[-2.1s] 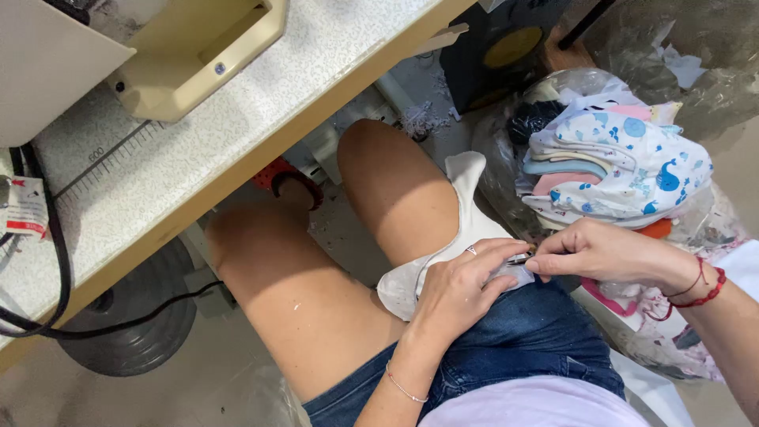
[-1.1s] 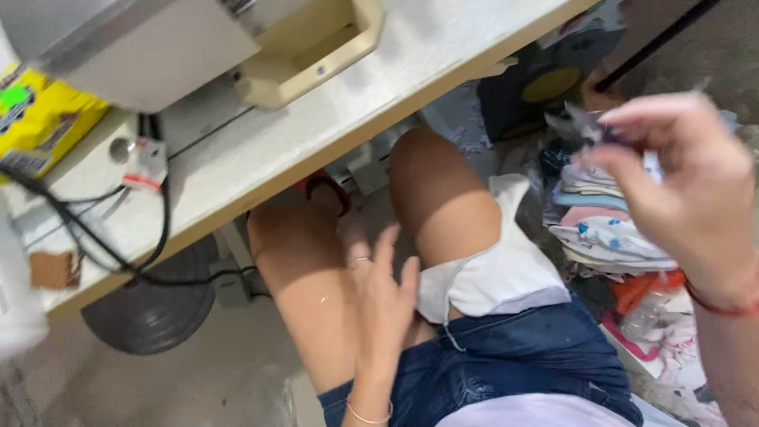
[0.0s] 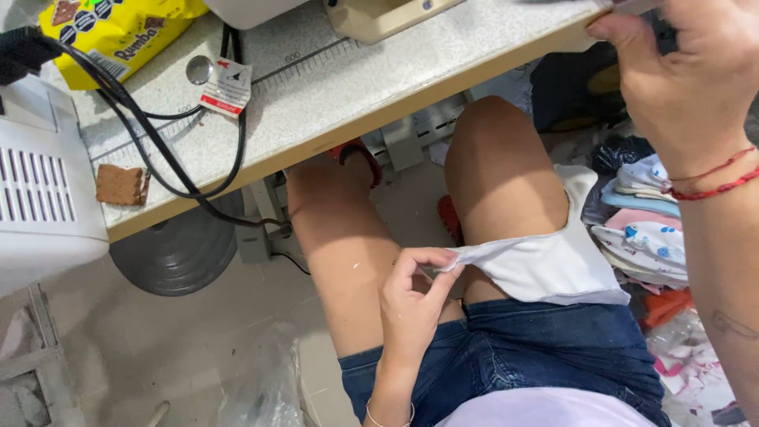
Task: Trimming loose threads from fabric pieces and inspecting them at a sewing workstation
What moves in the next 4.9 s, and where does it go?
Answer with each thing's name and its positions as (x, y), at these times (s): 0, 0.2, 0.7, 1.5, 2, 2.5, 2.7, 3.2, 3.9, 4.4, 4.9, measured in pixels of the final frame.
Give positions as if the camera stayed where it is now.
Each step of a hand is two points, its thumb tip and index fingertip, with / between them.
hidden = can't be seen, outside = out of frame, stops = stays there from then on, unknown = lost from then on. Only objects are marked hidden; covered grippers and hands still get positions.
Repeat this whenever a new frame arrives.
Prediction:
white and grey fabric bib: (546, 267) (545, 263) (540, 256) (543, 263) (543, 264) (542, 265) (542, 265) (537, 281) (532, 292) (540, 290) (545, 304)
blue thread snips: (581, 2) (544, 114) (479, 304) (459, 299) (457, 303) (464, 304) (511, 223) (446, 28) (452, 23) stops
left hand: (456, 264)/(449, 266) (468, 286)/(453, 292) (404, 310)/(407, 310) (425, 323)/(419, 329) (416, 328)/(407, 339) (399, 324)/(387, 337) (312, 319)/(297, 284) (425, 289)/(424, 290) (426, 253)/(467, 252) (481, 275)/(489, 277) (507, 283)/(496, 277)
right hand: (610, 2)/(617, 11) (684, 38)/(673, 37) (474, 322)/(477, 313) (457, 313)/(459, 305) (456, 321)/(459, 310) (461, 322)/(460, 307) (524, 240)/(508, 218) (477, 15)/(468, 21) (468, 260)/(460, 245) (510, 235)/(500, 260) (519, 280)/(517, 256)

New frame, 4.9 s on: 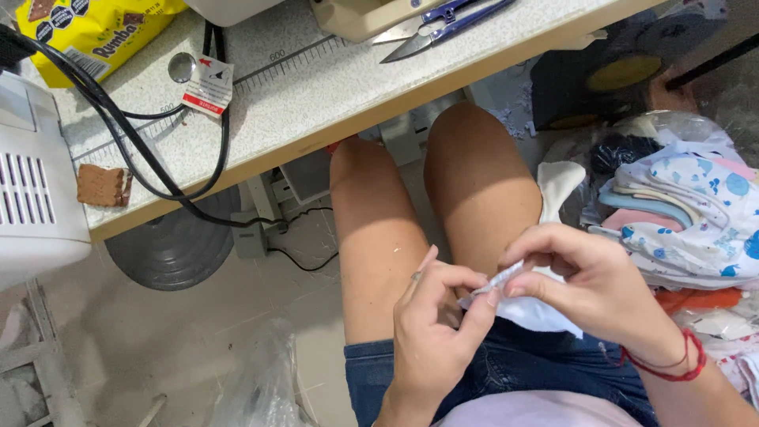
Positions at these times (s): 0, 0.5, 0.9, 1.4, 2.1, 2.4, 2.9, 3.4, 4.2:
white and grey fabric bib: (534, 311) (532, 264) (558, 287) (577, 256) (560, 237) (516, 243) (502, 269) (531, 265) (544, 265)
left hand: (494, 292)/(483, 286) (492, 301)/(493, 297) (531, 321)/(507, 319) (547, 316)/(531, 288) (504, 282)/(500, 282) (484, 278)/(481, 271) (474, 308)/(457, 305) (496, 286)/(492, 269) (538, 239)/(529, 244)
right hand: (507, 288)/(506, 263) (514, 308)/(509, 293) (599, 240)/(595, 236) (696, 181)/(686, 176) outside/(745, 147) (599, 203)/(604, 163) (588, 210)/(595, 182) (637, 189)/(640, 173) (668, 192)/(669, 180)

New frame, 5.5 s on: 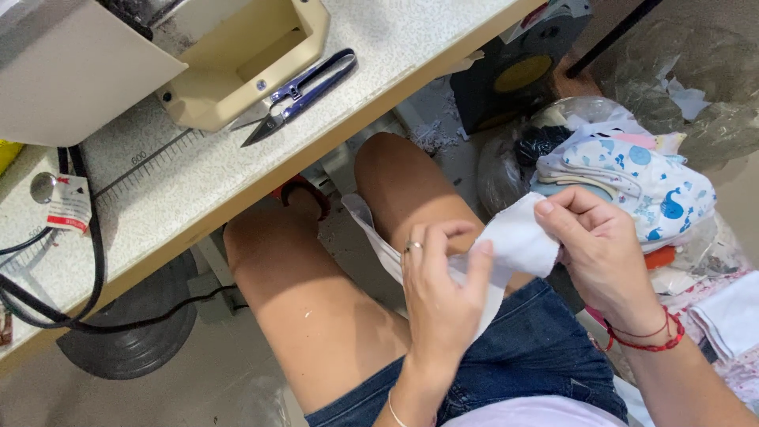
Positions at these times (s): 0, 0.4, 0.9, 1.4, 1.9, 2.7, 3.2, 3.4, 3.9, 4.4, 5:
white and grey fabric bib: (504, 255) (459, 285) (368, 355) (406, 356) (358, 314) (394, 310) (401, 299) (359, 313) (395, 300) (338, 372) (353, 351)
left hand: (483, 245)/(470, 232) (449, 256)/(484, 227) (234, 360)/(272, 288) (258, 364)/(295, 309) (229, 368)/(242, 315) (306, 295)/(294, 280) (299, 288)/(284, 278) (468, 287)/(434, 257) (427, 281)/(418, 263) (251, 349)/(254, 339) (320, 378)/(331, 328)
right hand: (543, 206)/(539, 215) (569, 211)/(541, 205) (498, 348)/(479, 312) (542, 350)/(512, 327) (500, 266)/(486, 257) (466, 194)/(469, 165) (478, 179)/(465, 178) (464, 203)/(464, 201) (441, 250)/(425, 223) (444, 290)/(433, 288) (389, 344)/(404, 341)

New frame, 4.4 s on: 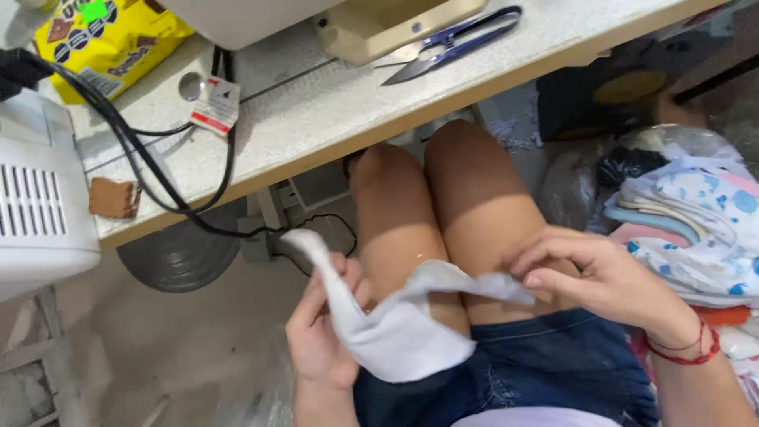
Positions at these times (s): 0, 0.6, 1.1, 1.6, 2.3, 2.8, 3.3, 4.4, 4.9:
white and grey fabric bib: (403, 326) (415, 311) (441, 317) (447, 306) (463, 275) (455, 243) (446, 250) (451, 228) (458, 225)
left hand: (329, 283)/(332, 275) (377, 329)/(401, 285) (432, 300)/(418, 308) (435, 304)/(430, 301) (447, 305)/(425, 282) (363, 274)/(340, 251) (311, 270)/(319, 280) (363, 349)/(383, 355) (368, 357)/(362, 322)
right hand: (524, 277)/(510, 273) (443, 318)/(458, 319) (529, 232)/(474, 242) (515, 241)/(509, 246) (537, 197)/(523, 209) (569, 161)/(565, 170) (573, 155)/(569, 159) (596, 305)/(577, 302) (590, 328)/(583, 276)

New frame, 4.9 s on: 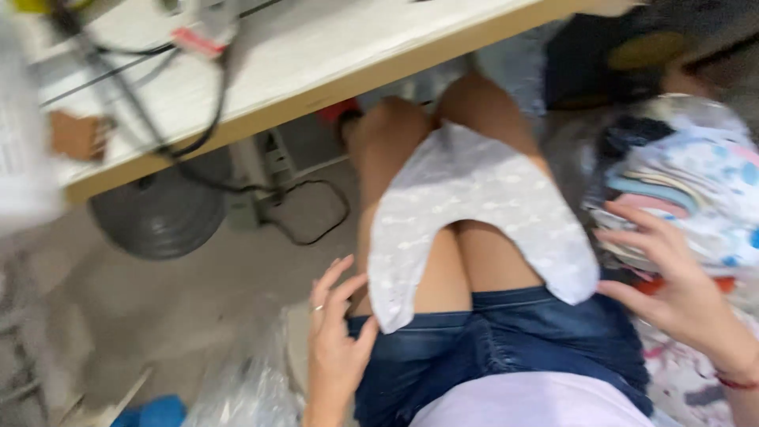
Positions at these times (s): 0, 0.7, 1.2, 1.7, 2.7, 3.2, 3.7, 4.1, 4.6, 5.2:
white and grey fabric bib: (465, 184) (465, 184) (465, 184) (465, 184) (496, 243) (519, 251) (516, 258) stops
blue thread snips: outside outside outside (517, 42) (573, 178) (531, 315) (525, 327) (521, 324) stops
left hand: (372, 317)/(367, 280) (376, 300)/(400, 310) (346, 285)/(349, 278) (341, 301)/(347, 284) (473, 251)/(456, 258) (493, 287)/(493, 248) (500, 301)/(496, 255) (496, 300)/(503, 261) (501, 303)/(521, 278) (495, 312)/(511, 296)
right hand: (601, 290)/(600, 236) (593, 281)/(591, 221) (599, 265)/(604, 210) (662, 31)/(648, 26) (577, 198)/(556, 152) (539, 299)/(509, 331) (530, 310)/(509, 343) (528, 307)/(505, 338) (526, 311)/(514, 345) (518, 311)/(516, 346)

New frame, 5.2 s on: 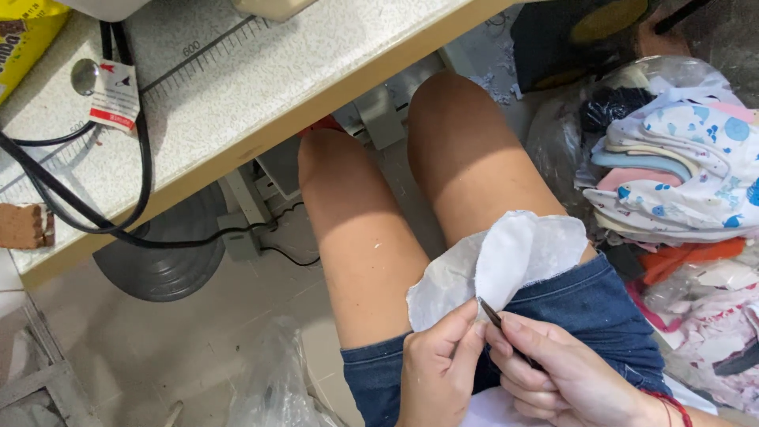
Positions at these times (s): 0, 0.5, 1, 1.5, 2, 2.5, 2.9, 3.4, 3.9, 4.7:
white and grey fabric bib: (503, 261) (502, 259) (503, 262) (491, 267) (491, 262) (494, 260) (490, 266) (488, 267) stops
blue thread snips: (506, 331) (508, 329) (506, 331) (534, 284) (518, 302) (510, 354) (503, 356) stops
left hand: (479, 326)/(494, 305) (483, 320)/(492, 291) (481, 327)/(488, 305) (502, 342)/(510, 333) (470, 321)/(469, 314) (474, 324)/(445, 308) (474, 332)/(468, 296) (461, 342)/(454, 288) (469, 344)/(462, 298) (473, 344)/(459, 298)
right hand: (506, 318)/(509, 356) (515, 316)/(510, 353) (508, 316)/(510, 353) (540, 276)/(531, 311) (484, 315)/(488, 308) (518, 336)/(486, 391) (508, 336)/(486, 387) (505, 339)/(491, 394) (499, 341)/(496, 396) (502, 351)/(520, 392)

